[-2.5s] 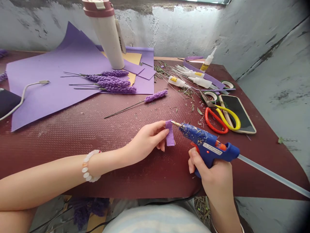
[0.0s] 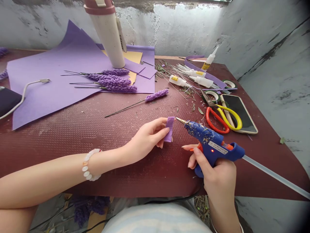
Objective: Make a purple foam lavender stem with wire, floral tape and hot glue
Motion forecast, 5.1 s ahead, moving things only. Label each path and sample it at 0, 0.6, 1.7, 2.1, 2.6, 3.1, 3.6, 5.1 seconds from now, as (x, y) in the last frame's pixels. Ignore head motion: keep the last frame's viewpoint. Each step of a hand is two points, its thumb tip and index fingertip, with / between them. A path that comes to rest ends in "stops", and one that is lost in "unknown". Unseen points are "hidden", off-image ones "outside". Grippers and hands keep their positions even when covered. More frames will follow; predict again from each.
blue hot glue gun: (213, 144) (206, 145) (201, 146) (201, 147) (200, 146) (211, 147) (210, 138) (183, 128)
small fringed purple foam strip: (169, 129) (169, 130) (169, 128) (169, 127) (169, 126) (167, 124) (182, 154) (197, 116)
left hand: (171, 129)/(175, 126) (173, 129)/(175, 131) (172, 130)/(177, 125) (171, 130)/(175, 120) (172, 130)/(175, 120) (171, 128)/(173, 125) (188, 159)/(185, 157) (201, 122)/(189, 122)
right hand: (195, 147)/(188, 151) (189, 149)/(184, 150) (188, 151)/(184, 149) (187, 150)/(185, 149) (187, 151)/(185, 150) (193, 149)/(187, 150) (201, 145)/(189, 143) (197, 126)/(195, 122)

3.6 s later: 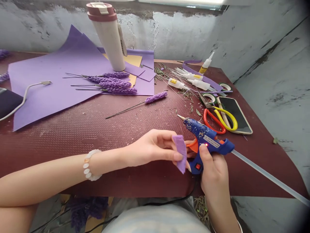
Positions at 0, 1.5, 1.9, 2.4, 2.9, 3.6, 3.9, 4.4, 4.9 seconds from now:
blue hot glue gun: (206, 138) (183, 136) stops
small fringed purple foam strip: (180, 153) (194, 117) (185, 90) (180, 108) (183, 116) (185, 109) (183, 112) (182, 115) (182, 117)
purple lavender flower on wire stem: (149, 100) (149, 100) (149, 100) (153, 98) (172, 93) (172, 102) (176, 104) stops
left hand: (186, 158)/(183, 155) (198, 123)/(187, 123) (161, 101)/(154, 107) (146, 106)/(142, 108) (163, 109)/(169, 105) (170, 119)/(171, 117) (174, 122)/(172, 121) (175, 123)/(174, 123) (175, 124)/(175, 123)
right hand: (198, 145)/(187, 143) (194, 126)/(192, 123) (185, 94)/(188, 96) (182, 109)/(178, 105) (183, 120)/(183, 119) (182, 109)/(186, 116) (180, 113)/(185, 119) (180, 116)/(186, 123) (179, 115)/(177, 119)

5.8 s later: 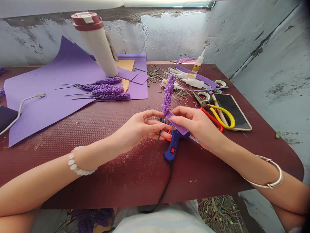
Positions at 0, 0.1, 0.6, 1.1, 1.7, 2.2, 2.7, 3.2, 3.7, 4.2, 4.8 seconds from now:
small fringed purple foam strip: (177, 124) (177, 124) (178, 123) (179, 132) (176, 133) (176, 133) (171, 132) (167, 140) (171, 137) (171, 132) (172, 136)
purple lavender flower on wire stem: (166, 109) (166, 109) (167, 109) (174, 110) (171, 112) (172, 111) (171, 112) (171, 127) (168, 124) (166, 124) (165, 125)
left hand: (167, 125)/(166, 117) (168, 125)/(166, 117) (167, 125)/(165, 116) (169, 131)/(170, 124) (167, 122)/(168, 125) (168, 120)/(169, 124) (169, 117)/(169, 122) (171, 131)/(168, 134) (170, 121)/(168, 127) (170, 122)/(171, 130) (166, 126)/(168, 134)
right hand: (170, 118)/(167, 120) (170, 118)/(167, 121) (174, 108)/(173, 118) (170, 113)/(167, 114) (168, 116)/(166, 114) (168, 118)/(168, 112) (193, 96)/(193, 76) (175, 130)/(171, 130) (175, 124)/(172, 123) (175, 124)/(170, 123) (176, 126)/(168, 127)

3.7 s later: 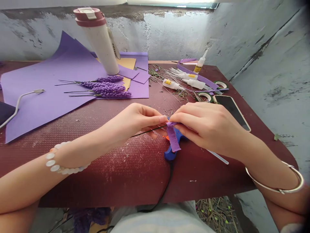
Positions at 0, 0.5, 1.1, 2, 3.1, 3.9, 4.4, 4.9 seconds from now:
small fringed purple foam strip: (173, 137) (174, 132) (175, 136) (173, 140) (166, 133) (166, 138) (162, 131) (162, 130)
purple lavender flower on wire stem: (170, 124) (168, 124) (168, 125) (167, 126) (168, 120) (165, 123) (165, 118) (166, 121)
left hand: (172, 120)/(170, 127) (173, 121)/(173, 130) (169, 125)/(170, 134) (171, 128)/(175, 130) (171, 131)/(172, 128) (166, 126)/(164, 134) (165, 121)/(165, 126) (164, 123)/(164, 124)
right hand: (177, 124)/(174, 123) (178, 124)/(173, 123) (179, 126)/(171, 126) (175, 127)/(168, 124) (175, 121)/(171, 119) (175, 127)/(168, 126) (174, 122)/(168, 119) (169, 123)/(167, 120)

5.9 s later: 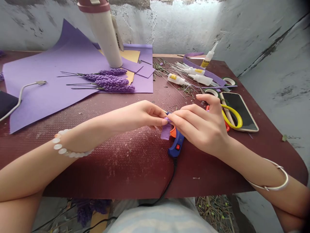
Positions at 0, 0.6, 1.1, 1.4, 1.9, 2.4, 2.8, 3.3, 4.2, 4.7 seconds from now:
small fringed purple foam strip: (166, 131) (166, 138) (169, 133) (170, 124) (169, 128) (168, 128) (168, 127) (169, 127) (168, 124) (170, 125)
purple lavender flower on wire stem: (168, 119) (167, 126) (171, 120) (172, 118) (171, 120) (170, 120) (170, 120) (171, 119) stops
left hand: (170, 123)/(170, 132) (169, 126)/(168, 136) (172, 128)/(169, 134) (169, 121)/(168, 125) (170, 123)/(170, 127) (171, 121)/(169, 130) (170, 126)/(169, 130) (169, 122)/(168, 133) (170, 119)/(168, 126) (172, 122)/(172, 131)
right hand: (176, 121)/(170, 120) (178, 131)/(170, 131) (182, 128)/(173, 132) (171, 123)/(167, 112) (176, 119)/(173, 119) (174, 121)/(172, 119) (174, 119)/(173, 119) (174, 119)/(175, 119) (176, 123)/(170, 115) (175, 118)/(173, 118)

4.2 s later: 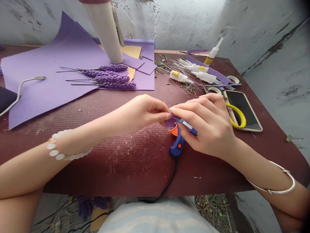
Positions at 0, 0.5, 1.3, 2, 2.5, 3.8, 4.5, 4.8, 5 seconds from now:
purple lavender flower on wire stem: (173, 116) (175, 117) (173, 114) (177, 117) (175, 115) (175, 114) (175, 108) (176, 113) (176, 114)
left hand: (172, 117)/(170, 124) (175, 120)/(174, 129) (172, 117)/(171, 122) (171, 121)/(169, 127) (176, 119)/(173, 129) (175, 119)/(171, 126) (171, 113)/(170, 122) (173, 117)/(173, 128) (175, 118)/(173, 129)
right hand: (179, 121)/(172, 112) (178, 116)/(175, 116) (178, 119)/(174, 114) (175, 121)/(174, 111) (179, 118)/(177, 122) (177, 117)/(177, 120) (186, 114)/(185, 118) (182, 116)/(180, 118) (183, 117)/(179, 120)

